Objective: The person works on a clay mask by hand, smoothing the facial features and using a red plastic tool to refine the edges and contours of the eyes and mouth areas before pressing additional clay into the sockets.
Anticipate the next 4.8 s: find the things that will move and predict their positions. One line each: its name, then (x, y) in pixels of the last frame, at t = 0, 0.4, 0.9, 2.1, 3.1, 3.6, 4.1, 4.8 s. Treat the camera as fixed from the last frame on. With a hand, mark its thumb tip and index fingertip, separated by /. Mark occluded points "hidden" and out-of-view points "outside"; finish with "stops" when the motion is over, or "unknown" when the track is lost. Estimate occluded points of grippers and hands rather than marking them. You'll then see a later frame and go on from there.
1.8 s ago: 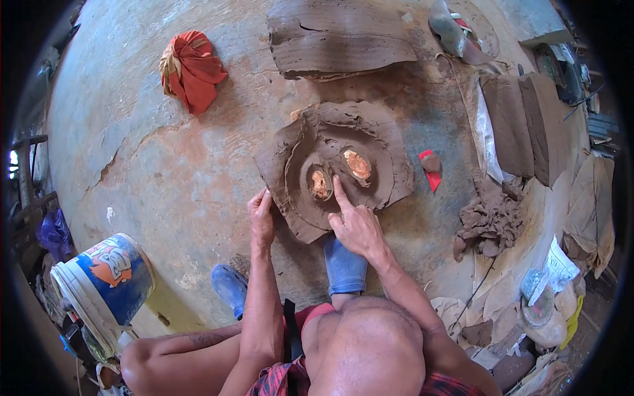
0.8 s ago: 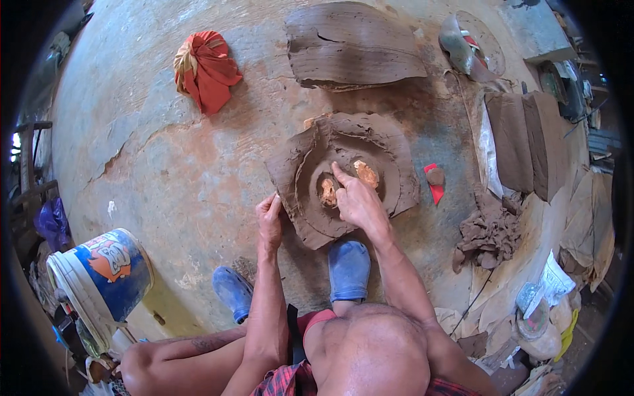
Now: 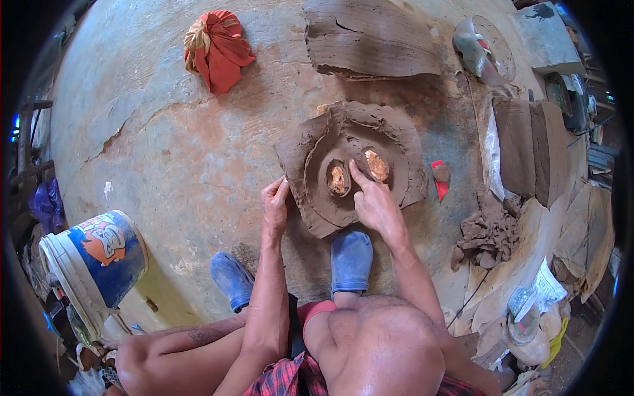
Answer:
small clay piece: (441, 172) (441, 172) (441, 175) hidden (312, 166) (314, 176) (334, 165) (373, 187)
left hand: (287, 179)/(298, 175) (284, 179)/(295, 174) (247, 159)/(244, 149) (477, 200)/(468, 144) (281, 127)/(305, 108) (284, 139)/(305, 120) (302, 127)/(324, 108) (368, 189)/(361, 175)
right hand: (362, 195)/(354, 163) (383, 217)/(382, 207) (437, 180)/(450, 163) (475, 221)/(484, 170) (383, 185)/(384, 169) (491, 173)/(493, 168) (525, 215)/(538, 210) (388, 196)/(389, 183)

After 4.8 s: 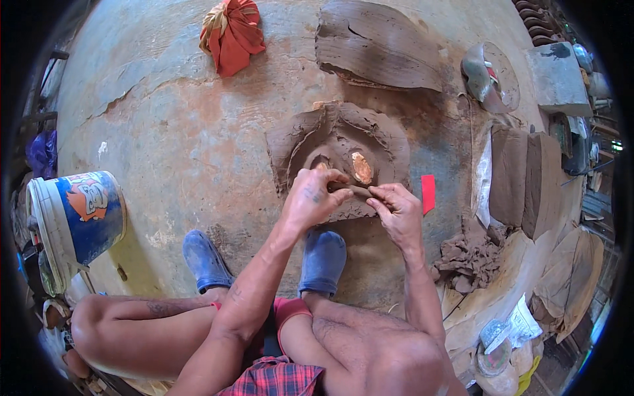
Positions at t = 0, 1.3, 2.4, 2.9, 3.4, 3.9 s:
small clay piece: (357, 190) (353, 185) (351, 161) (353, 151) (350, 139) (348, 149)
left hand: (351, 190)/(347, 176) (344, 180)/(339, 167) (342, 156)/(346, 143) (345, 144)/(352, 132) (328, 146)/(343, 117) (350, 184)/(333, 135)
right hand: (370, 201)/(374, 188) (360, 193)/(375, 140) (352, 175)/(371, 149) (348, 164)/(371, 151) (352, 151)/(375, 146) (366, 140)/(352, 131)

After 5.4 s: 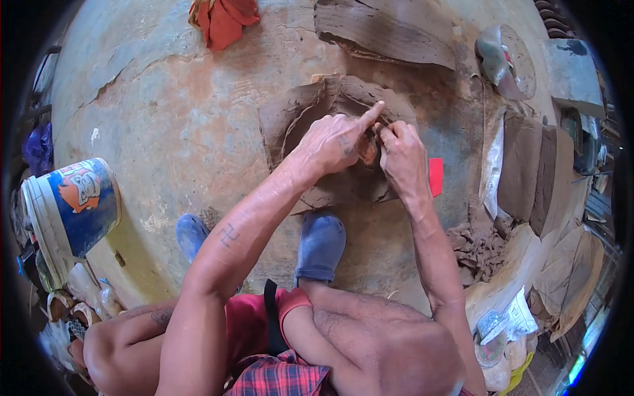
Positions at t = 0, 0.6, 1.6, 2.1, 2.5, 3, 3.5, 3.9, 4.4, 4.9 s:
left hand: (344, 143)/(379, 98) (352, 139)/(398, 109) (245, 112)/(245, 93) (239, 116)/(247, 98) (240, 111)/(249, 96) (240, 111)/(248, 96) (246, 110)/(251, 95) (248, 108)/(251, 94) stops
right hand: (383, 136)/(381, 131) (399, 143)/(393, 125) (392, 179)/(391, 147) (386, 192)/(397, 156) (375, 200)/(393, 166) (380, 181)/(408, 141) (384, 176)/(381, 100) (363, 173)/(371, 105) (359, 152)/(365, 115) (368, 169)/(350, 132)

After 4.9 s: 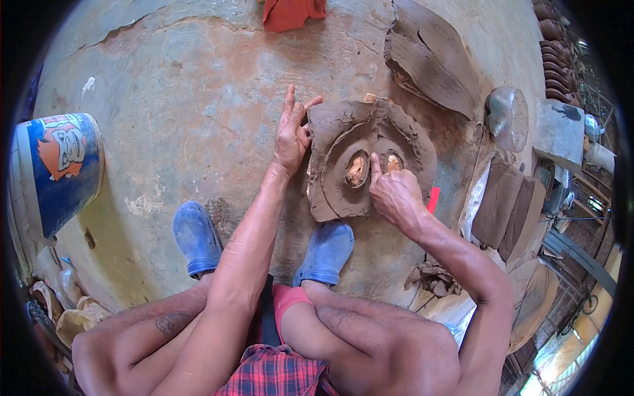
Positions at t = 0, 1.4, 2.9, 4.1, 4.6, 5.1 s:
red plastic scraper: (433, 200) (433, 200) (433, 200) (387, 102) (384, 104) (375, 126)
left hand: (298, 101)/(290, 87) (298, 117)/(289, 93) (286, 100)/(284, 89) (355, 115)/(347, 95) (360, 118)/(351, 99) (362, 117)/(353, 100)
right hand: (386, 188)/(377, 152) (378, 129)/(379, 100) (467, 264)/(477, 265) (390, 105)/(385, 100) (388, 106)/(385, 103) (378, 125)/(372, 126)

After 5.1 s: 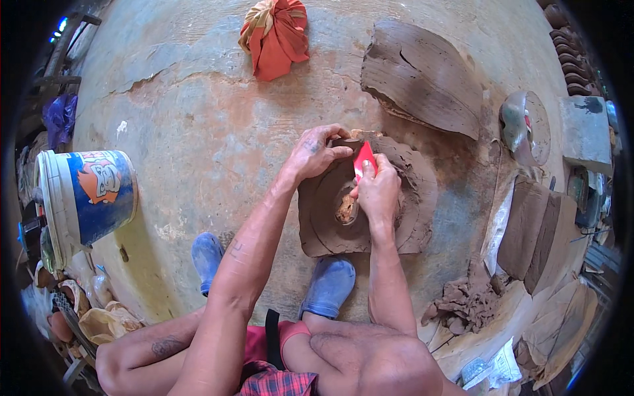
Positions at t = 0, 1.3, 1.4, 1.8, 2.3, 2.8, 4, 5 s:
red plastic scraper: (365, 160) (326, 201) (325, 203) (325, 223) (319, 222) (349, 251) (421, 262) (411, 183)
long clay strip: hidden (313, 173) (309, 176) (290, 187) (278, 195) (275, 198) (476, 301) (476, 301)
left hand: (351, 153)/(344, 137) (315, 147)/(312, 130) (303, 150)/(298, 132) (260, 165)/(248, 146) (235, 184)/(218, 165) (236, 191)/(218, 168) (297, 190)/(304, 187) (376, 212)/(369, 211)
right hand: (367, 160)/(364, 161) (328, 200)/(328, 202) (326, 204)/(328, 203) (333, 222)/(332, 218) (330, 223)/(328, 218) (364, 249)/(360, 246) (430, 265)/(424, 266) (419, 182)/(411, 183)

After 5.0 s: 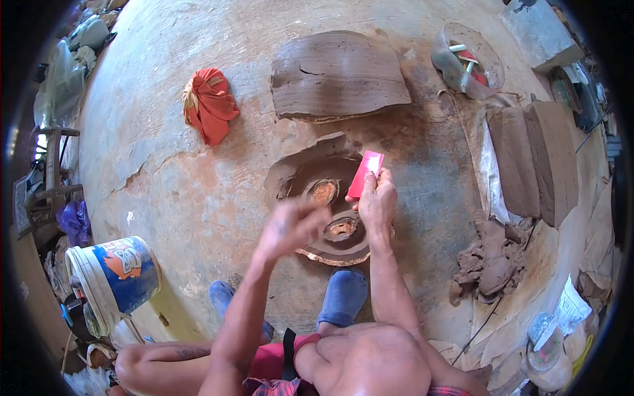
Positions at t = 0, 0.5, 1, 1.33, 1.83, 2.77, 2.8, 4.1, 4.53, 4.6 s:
red plastic scraper: (366, 174) (344, 175) (328, 175) (319, 179) (304, 193) (280, 256) (277, 256) (333, 148) (405, 195) (400, 217)
long clay strip: hidden hidden hidden hidden (321, 149) (263, 162) (259, 165) hidden (471, 263) (471, 263)
left hand: (328, 215)/(325, 216) (331, 149)/(344, 130) (334, 146)/(347, 129) (333, 144)/(346, 124) (321, 135)/(328, 109) (229, 152)/(223, 116) (224, 156)/(217, 119) (301, 242)/(318, 242) (290, 167)/(292, 182) (295, 160)/(295, 172)
right hand: (369, 169)/(365, 173) (348, 174)/(347, 178) (330, 172)/(331, 176) (320, 178)/(321, 179) (307, 188)/(311, 187) (284, 250)/(292, 249) (282, 251)/(290, 251) (335, 142)/(335, 140) (407, 194)/(400, 193) (404, 214)/(397, 213)

